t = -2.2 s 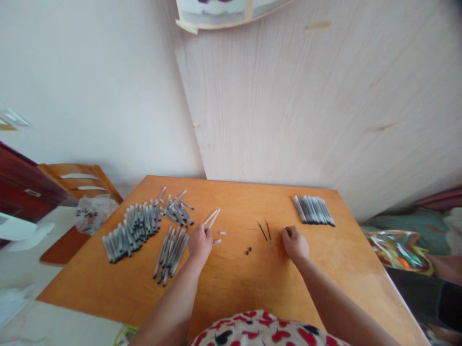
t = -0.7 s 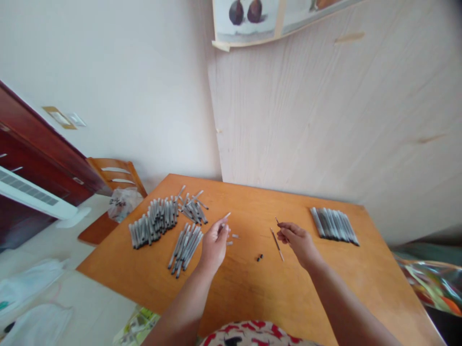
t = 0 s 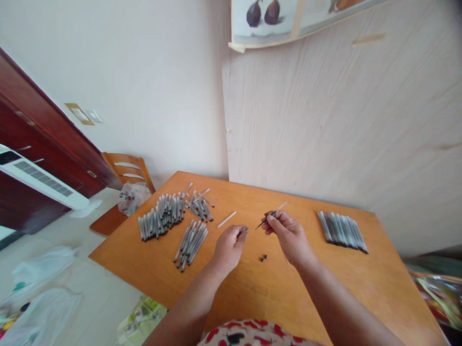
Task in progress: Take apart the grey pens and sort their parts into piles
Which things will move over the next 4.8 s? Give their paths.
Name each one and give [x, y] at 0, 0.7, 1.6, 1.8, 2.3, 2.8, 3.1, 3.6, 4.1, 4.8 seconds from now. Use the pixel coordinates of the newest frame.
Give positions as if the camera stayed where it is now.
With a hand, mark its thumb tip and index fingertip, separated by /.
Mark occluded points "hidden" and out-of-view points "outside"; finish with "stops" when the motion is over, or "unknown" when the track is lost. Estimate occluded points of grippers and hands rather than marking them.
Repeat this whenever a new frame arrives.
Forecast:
translucent grey pen barrel: [240, 233] [245, 236] [242, 235] [242, 235] [241, 235] [247, 228] [251, 228] stops
thin black ink refill: [270, 216] [255, 227] hidden hidden hidden hidden hidden hidden hidden hidden
small black pen tip: [265, 256] [265, 256] [265, 256] [265, 256] [268, 257] [264, 226] [264, 222] [259, 224] [258, 226] [257, 228]
left hand: [246, 234]/[249, 231] [250, 237]/[253, 239] [248, 236]/[251, 234] [247, 236]/[250, 234] [247, 236]/[249, 234] [252, 231]/[256, 229] [255, 232]/[259, 230] stops
right hand: [270, 218]/[268, 219] [259, 224]/[260, 220] [274, 254]/[267, 252] [275, 262]/[265, 257] [272, 259]/[270, 260] [271, 226]/[269, 227] [269, 224]/[269, 224] [263, 225]/[261, 227] [262, 227]/[262, 229] [261, 228]/[261, 231]

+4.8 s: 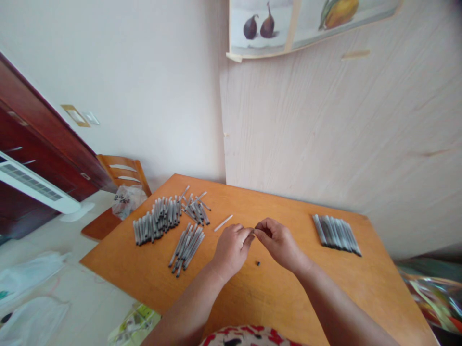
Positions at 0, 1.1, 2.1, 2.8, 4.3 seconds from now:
translucent grey pen barrel: [248, 235] [241, 221] [238, 224] stops
left hand: [253, 236]/[256, 236] [238, 218]/[236, 210] [229, 213]/[235, 215] [231, 212]/[236, 216] [233, 214]/[232, 217]
right hand: [257, 231]/[257, 235] [247, 235]/[246, 241] [246, 238]/[246, 247] [246, 239]/[246, 248] [247, 237]/[242, 248]

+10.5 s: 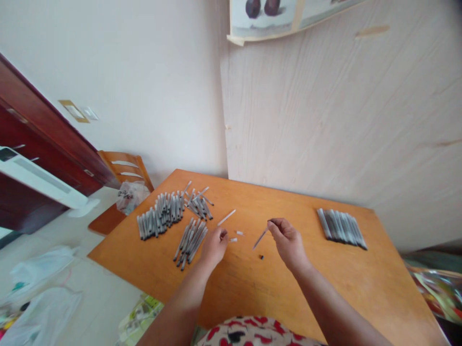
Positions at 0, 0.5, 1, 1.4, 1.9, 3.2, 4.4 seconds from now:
translucent grey pen barrel: [261, 236] [262, 236] [258, 224] [252, 222] [250, 223] [246, 226] [270, 225]
small clear pen cap: [234, 239] [233, 239] [232, 226] [234, 221] [234, 221] [235, 215] [279, 208]
left hand: [227, 236]/[228, 235] [234, 243]/[234, 242] [232, 226]/[231, 223] [229, 219]/[228, 221] [233, 218]/[231, 221] [233, 212]/[233, 214] [254, 221]/[248, 215]
right hand: [270, 224]/[268, 225] [271, 223]/[270, 225] [275, 220]/[273, 222] [269, 223]/[269, 221] [265, 226]/[266, 224] [259, 238]/[253, 235] [287, 243]/[286, 247]

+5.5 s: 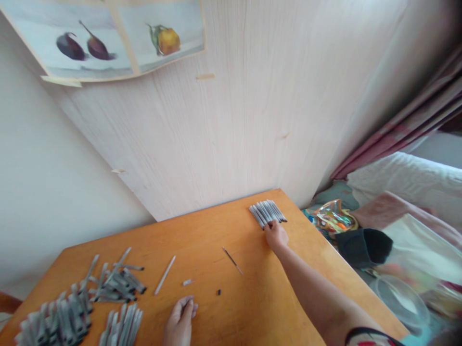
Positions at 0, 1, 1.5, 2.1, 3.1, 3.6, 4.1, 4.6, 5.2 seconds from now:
translucent grey pen barrel: [165, 275] [165, 275] [165, 275] [165, 276] [159, 303] [161, 306] [167, 298] [174, 301] [176, 304]
thin black ink refill: [233, 261] [233, 261] [233, 261] [233, 261] [233, 261] [229, 267] [210, 264] [188, 279] [184, 290]
left hand: [194, 299]/[193, 300] [195, 300]/[193, 299] [190, 303]/[192, 301] [167, 288]/[164, 285] [166, 300]/[171, 289] [172, 297]/[175, 293] [178, 296]/[182, 289] [183, 301]/[188, 291] [185, 305]/[190, 292]
right hand: [267, 225]/[268, 227] [262, 237]/[261, 238] [248, 254]/[249, 255] [249, 254]/[249, 254] [243, 263]/[246, 264] [241, 267]/[243, 270] [221, 264]/[220, 262] [207, 263]/[205, 264] [200, 270]/[199, 273]

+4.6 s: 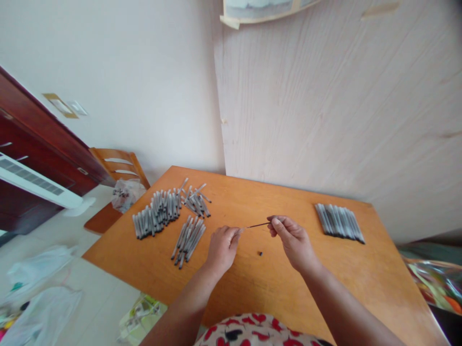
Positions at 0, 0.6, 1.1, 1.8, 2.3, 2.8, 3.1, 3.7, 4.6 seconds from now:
translucent grey pen barrel: [235, 232] [236, 235] [231, 236] [222, 233] [226, 232] [240, 234] [242, 235] stops
small black pen tip: [260, 253] [260, 253] [260, 253] [260, 253] [260, 253] [254, 229] [253, 230] [251, 232] [251, 234]
left hand: [238, 236]/[241, 233] [238, 240]/[243, 234] [233, 237]/[237, 233] [226, 235]/[227, 231] [229, 235]/[230, 232] [242, 238]/[245, 235] [245, 239]/[249, 233] stops
right hand: [276, 222]/[270, 223] [266, 224]/[260, 225] [256, 229]/[252, 223] [270, 257]/[263, 255] [263, 255]/[262, 255] [255, 232]/[260, 232] [254, 233]/[259, 233] [254, 235]/[256, 235] [255, 235]/[254, 238]

